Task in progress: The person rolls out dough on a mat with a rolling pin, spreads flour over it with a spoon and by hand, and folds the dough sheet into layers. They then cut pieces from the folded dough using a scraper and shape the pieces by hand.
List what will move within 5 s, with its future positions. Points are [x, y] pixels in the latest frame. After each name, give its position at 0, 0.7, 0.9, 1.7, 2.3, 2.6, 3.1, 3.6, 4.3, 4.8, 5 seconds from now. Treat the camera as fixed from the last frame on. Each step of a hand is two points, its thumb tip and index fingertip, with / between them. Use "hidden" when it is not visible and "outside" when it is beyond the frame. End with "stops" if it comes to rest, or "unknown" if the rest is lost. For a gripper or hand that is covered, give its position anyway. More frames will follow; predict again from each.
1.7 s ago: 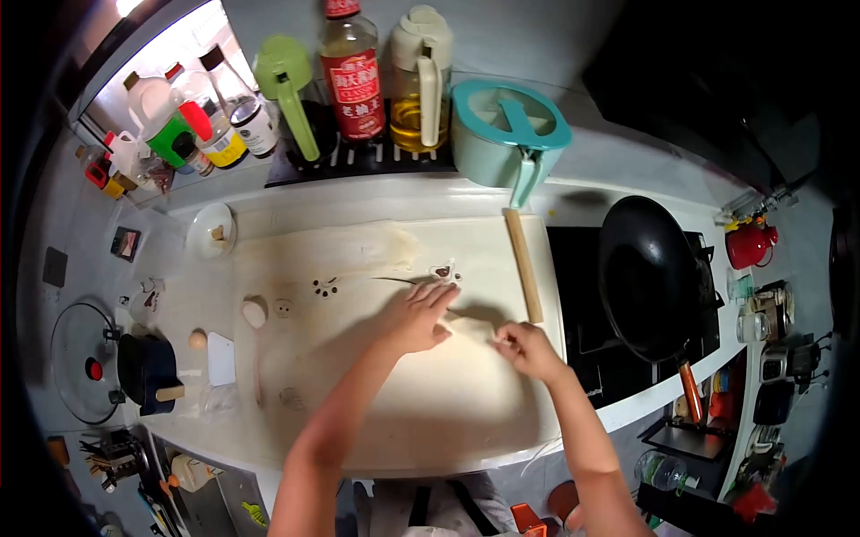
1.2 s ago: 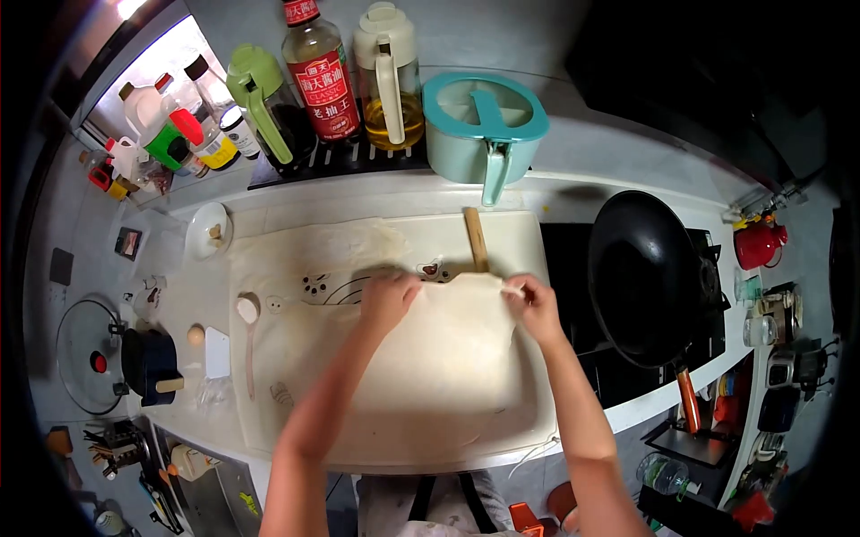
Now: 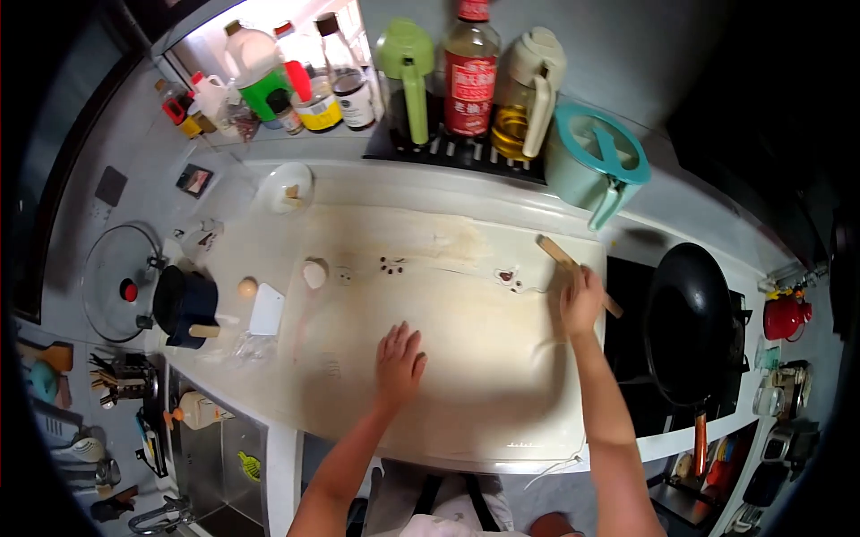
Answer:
wooden rolling pin: [580, 275] [569, 296] stops
pink flour spoon: [309, 294] [364, 335] [406, 351] [532, 384] [560, 359] [554, 349] [494, 340] [371, 318] [313, 303] stops
left hand: [424, 356]/[418, 335] [363, 342]/[365, 348] [395, 352]/[399, 354] [446, 315]/[425, 289] [500, 310]/[480, 280] [472, 412]/[481, 385] [451, 414]/[461, 381] [368, 419]/[373, 398] [311, 324]/[302, 314] [460, 281]/[459, 267] [452, 291]/[446, 281]
right hand: [570, 288]/[574, 267] [373, 373]/[370, 368] [400, 389]/[398, 383] [524, 425]/[518, 415] [555, 399]/[549, 388] [551, 390]/[544, 381] [492, 380]/[485, 373] [378, 353]/[381, 347] [534, 373]/[537, 368] [553, 317]/[557, 322] [558, 309]/[560, 313]

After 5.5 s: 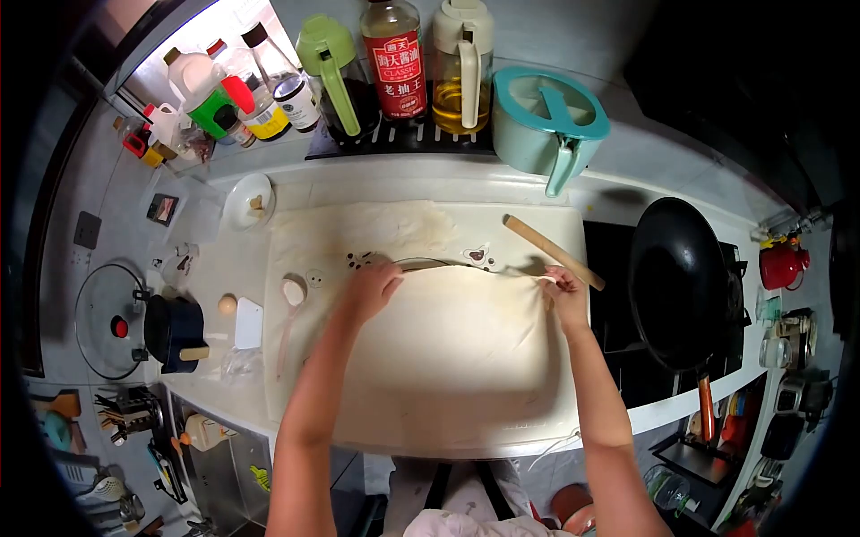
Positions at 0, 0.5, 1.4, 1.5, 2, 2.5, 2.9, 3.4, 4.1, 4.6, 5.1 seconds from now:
large dough sheet: [443, 349] [436, 370] [427, 368] stops
wooden rolling pin: [555, 252] [555, 252] [555, 252] [555, 252] [491, 285] [342, 266] [345, 256] stops
pink flour spoon: [289, 310] [289, 310] [289, 310] [289, 310] [290, 310] [289, 325] [343, 330] [424, 364] [481, 358] [531, 337] [549, 319]
left hand: [400, 280]/[397, 278] [387, 368]/[387, 363] [337, 334]/[330, 313] [364, 355]/[355, 325] [293, 331]/[284, 327] [294, 343]/[296, 346] [352, 343]/[358, 343] [379, 333]/[402, 320] [418, 339]/[412, 320] [363, 320]/[331, 305] [538, 361]/[537, 330]
right hand: [542, 281]/[545, 268] [558, 357]/[557, 351] [447, 369]/[455, 340] [448, 367]/[454, 339] [497, 299]/[496, 284] [333, 274]/[327, 264] [346, 388]/[357, 384] [433, 413]/[438, 410] [494, 402]/[487, 404] [542, 381]/[534, 384] [557, 362]/[553, 367]

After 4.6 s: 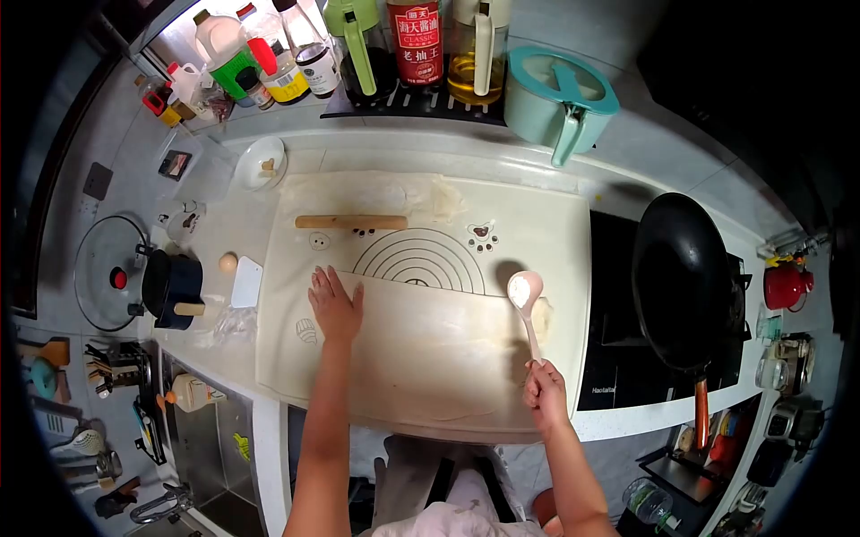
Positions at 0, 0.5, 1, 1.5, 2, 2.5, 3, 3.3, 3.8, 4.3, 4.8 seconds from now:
large dough sheet: [423, 344] [423, 344] [423, 344] [423, 344] [416, 344] [413, 369] stops
pink flour spoon: [528, 314] [548, 298] [430, 253] [427, 248] [427, 248] [427, 248] [427, 248] [427, 248] [425, 248] [383, 346] [409, 371]
left hand: [361, 286]/[331, 268] [534, 345]/[536, 313] [435, 323]/[420, 293] [326, 293]/[309, 270] [337, 287]/[334, 279] [308, 357]/[312, 357] [348, 363]/[351, 342] [359, 365]/[353, 336] [352, 326]/[354, 314] [361, 326]/[370, 317] [365, 344]/[380, 335]
right hand: [536, 363]/[528, 366] [554, 345]/[549, 350] [467, 277]/[473, 287] [512, 265]/[515, 262] [509, 321]/[518, 316] [508, 409]/[505, 405] [450, 399]/[456, 375] [432, 383]/[444, 357] [455, 260]/[460, 252] [405, 376]/[407, 366] [424, 402]/[430, 397]

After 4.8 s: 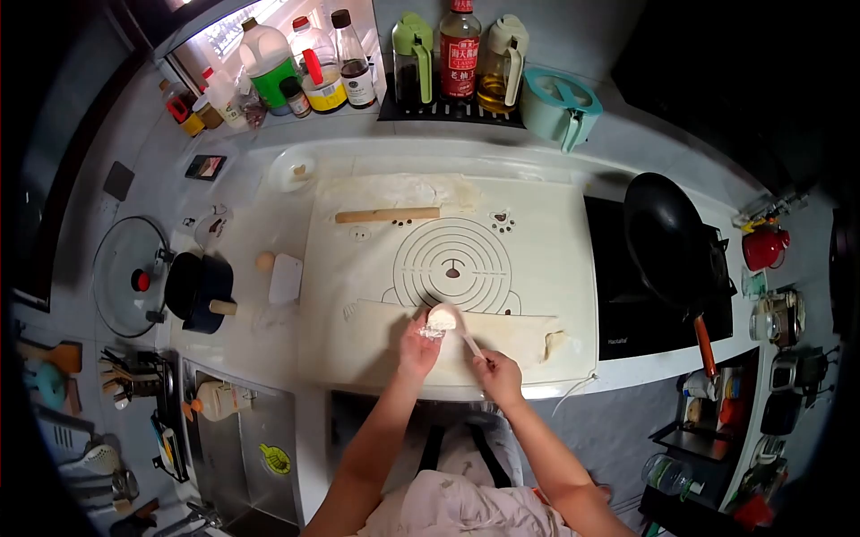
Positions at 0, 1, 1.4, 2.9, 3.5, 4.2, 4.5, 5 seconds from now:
pink flour spoon: [460, 333] [564, 337] [580, 325] [437, 259] stops
left hand: [413, 319]/[426, 309] [406, 328]/[381, 312] [573, 369]/[576, 341] [452, 379]/[449, 369] [462, 374]/[461, 370] [469, 353]/[464, 344] [452, 334]/[448, 325] [485, 314]/[478, 304]
right hand: [476, 359]/[479, 355] [571, 360]/[565, 361] [583, 351]/[577, 351] [495, 376]/[495, 371] [490, 378]/[491, 370] [500, 345]/[501, 342] [537, 346]/[540, 344] [568, 346]/[577, 342]

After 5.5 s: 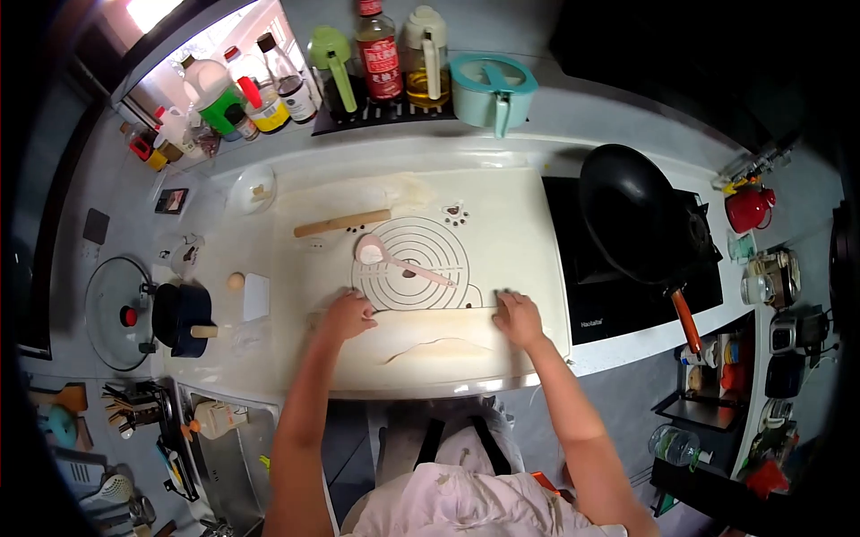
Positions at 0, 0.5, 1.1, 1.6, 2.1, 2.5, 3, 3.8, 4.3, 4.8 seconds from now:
large dough sheet: [427, 340] [433, 338] [434, 350] [427, 344] [416, 342] [411, 327] [409, 326] [415, 326] [408, 328] [412, 340]
left hand: [372, 326]/[365, 312] [364, 347]/[358, 337] [355, 352]/[346, 345] [334, 339]/[324, 333] [305, 342]/[303, 338] [330, 307]/[326, 300] [326, 313]/[318, 306] [345, 319]/[339, 307] [317, 327]/[313, 313] [296, 351]/[298, 352]
right hand: [497, 315]/[502, 299] [496, 337]/[496, 332] [499, 336]/[497, 332] [504, 325]/[503, 321] [502, 327]/[503, 324] [480, 302]/[484, 296] [478, 300]/[484, 296] [470, 304]/[476, 295] [485, 314]/[489, 302] [514, 343]/[510, 336]

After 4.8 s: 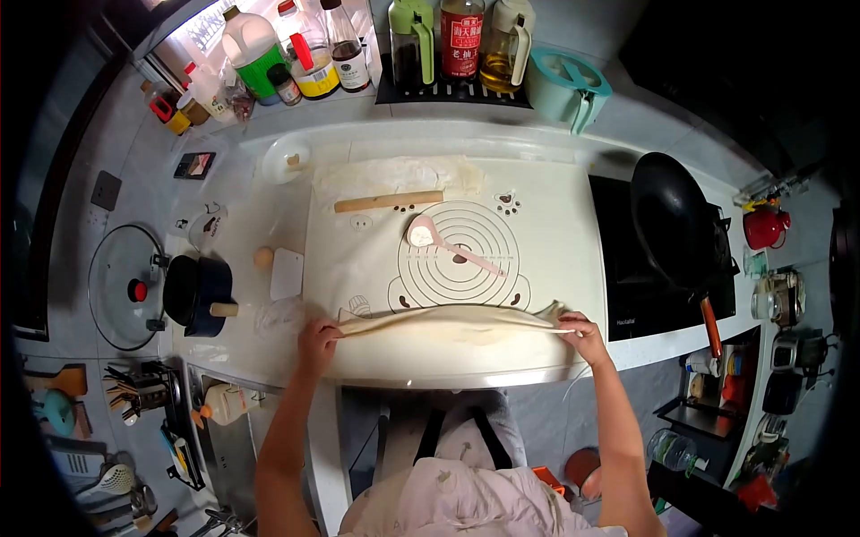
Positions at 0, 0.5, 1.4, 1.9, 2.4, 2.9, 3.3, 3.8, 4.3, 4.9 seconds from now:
pink flour spoon: [443, 244] [443, 244] [443, 244] [426, 259] [453, 308] [546, 303] [554, 290] [533, 265] [484, 259] [392, 244]
left hand: [334, 335]/[337, 336] [327, 357]/[334, 356] [361, 311]/[352, 300] [363, 293]/[375, 289] [390, 309]/[383, 295] [511, 324]/[504, 299] [476, 301]/[447, 287] [390, 318]/[364, 303] [430, 325]/[414, 303] [298, 294]/[285, 292]
right hand: [559, 336]/[557, 328] [565, 349]/[559, 347] [523, 276]/[525, 271] [461, 292]/[457, 292] [477, 346]/[471, 346] [567, 339]/[561, 340] [572, 321]/[566, 323] [549, 292]/[549, 302] [515, 271]/[521, 293] [427, 256]/[430, 258]

